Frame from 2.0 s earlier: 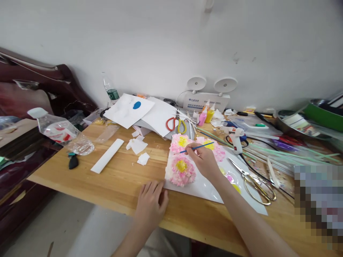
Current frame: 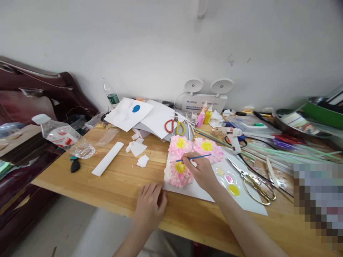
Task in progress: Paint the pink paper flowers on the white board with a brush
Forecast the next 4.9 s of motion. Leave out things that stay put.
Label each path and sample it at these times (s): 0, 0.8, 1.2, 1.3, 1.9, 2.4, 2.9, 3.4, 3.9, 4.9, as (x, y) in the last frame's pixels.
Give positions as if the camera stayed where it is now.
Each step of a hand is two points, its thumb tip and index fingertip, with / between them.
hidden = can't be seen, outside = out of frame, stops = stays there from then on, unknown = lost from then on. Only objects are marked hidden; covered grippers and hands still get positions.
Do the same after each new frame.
blue paintbrush: (191, 158) (279, 191) (278, 189) (271, 185) (191, 169) (191, 180) (193, 188) (195, 192) (188, 210) (272, 203)
right hand: (185, 158)/(182, 160) (263, 184)/(257, 184) (262, 181)/(256, 181) (256, 179)/(250, 178) (184, 169)/(180, 171) (184, 180)/(179, 181) (187, 184)/(182, 184) (186, 190)/(181, 190) (183, 204)/(175, 198) (262, 197)/(255, 193)

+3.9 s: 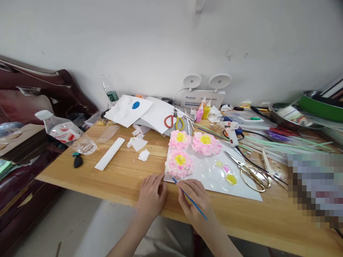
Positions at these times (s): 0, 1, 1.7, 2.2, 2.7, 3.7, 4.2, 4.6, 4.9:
blue paintbrush: (188, 196) (266, 188) (231, 199) (198, 205) (212, 199) (264, 187) (269, 190) (218, 158) (216, 159)
left hand: (164, 182)/(165, 175) (164, 181)/(166, 176) (164, 185)/(167, 173) (165, 189)/(166, 171) (173, 176)/(171, 161) (175, 161)/(174, 164) stops
right hand: (184, 192)/(176, 186) (257, 183)/(251, 181) (221, 192)/(216, 189) (190, 196)/(183, 188) (205, 194)/(199, 186) (256, 181)/(250, 179) (254, 180)/(247, 177) (208, 156)/(203, 157) (205, 157)/(200, 158)

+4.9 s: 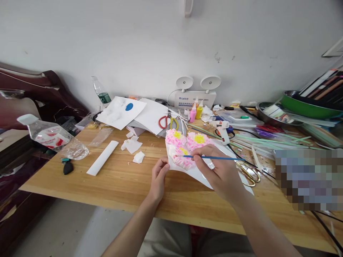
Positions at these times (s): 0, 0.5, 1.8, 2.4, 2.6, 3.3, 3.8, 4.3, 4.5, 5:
blue paintbrush: (208, 158) (200, 152) (251, 148) (257, 171) (259, 172) (208, 145) (206, 141) (205, 137) (202, 137) (198, 136)
right hand: (198, 157)/(193, 158) (192, 152)/(188, 155) (234, 145)/(229, 143) (246, 167)/(242, 168) (248, 168)/(243, 169) (198, 146)/(195, 149) (193, 143)/(191, 147) (193, 139)/(191, 143) (191, 137)/(190, 143) (189, 136)/(188, 142)

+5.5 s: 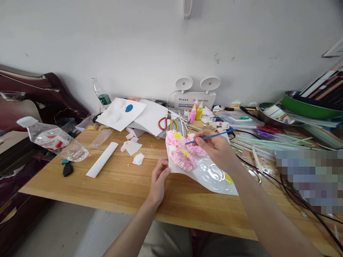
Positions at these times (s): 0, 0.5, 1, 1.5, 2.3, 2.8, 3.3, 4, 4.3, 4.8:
blue paintbrush: (205, 138) (203, 138) (199, 136) (205, 133) (226, 139) (268, 169) (263, 170) (204, 137) (203, 135) (203, 133)
right hand: (195, 140)/(194, 143) (193, 138)/(194, 143) (190, 135)/(190, 140) (194, 134)/(193, 140) (217, 137)/(215, 141) (256, 164)/(252, 167) (254, 165)/(250, 168) (198, 135)/(197, 140) (196, 132)/(196, 137) (193, 132)/(193, 137)

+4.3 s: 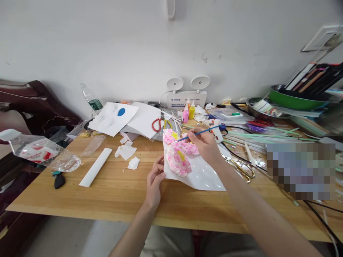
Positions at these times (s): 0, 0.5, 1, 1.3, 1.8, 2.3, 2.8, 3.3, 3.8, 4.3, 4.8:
blue paintbrush: (194, 135) (194, 133) (194, 133) (196, 135) (197, 138) (200, 139) (191, 132) stops
right hand: (187, 133)/(188, 138) (184, 133)/(185, 137) (185, 134)/(185, 139) (189, 134)/(189, 140) (191, 135)/(191, 141) (195, 136)/(194, 142) (185, 132)/(185, 138) (183, 131)/(183, 136) (183, 132)/(183, 137) (184, 129)/(185, 136) (184, 128)/(186, 136)

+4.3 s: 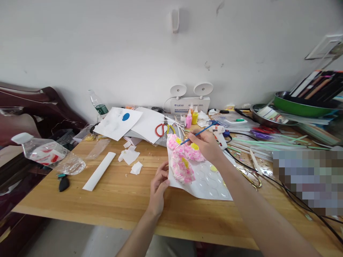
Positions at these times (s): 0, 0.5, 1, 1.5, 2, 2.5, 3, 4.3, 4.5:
blue paintbrush: (195, 136) (194, 137) (195, 135) (195, 136) (195, 137) (197, 133) (202, 139) (269, 179) (268, 182)
right hand: (187, 135)/(188, 142) (188, 135)/(190, 143) (188, 134)/(189, 142) (188, 136)/(189, 144) (189, 138)/(189, 143) (189, 132)/(189, 138) (195, 138)/(193, 142) (262, 172)/(256, 172) (255, 177)/(251, 176)

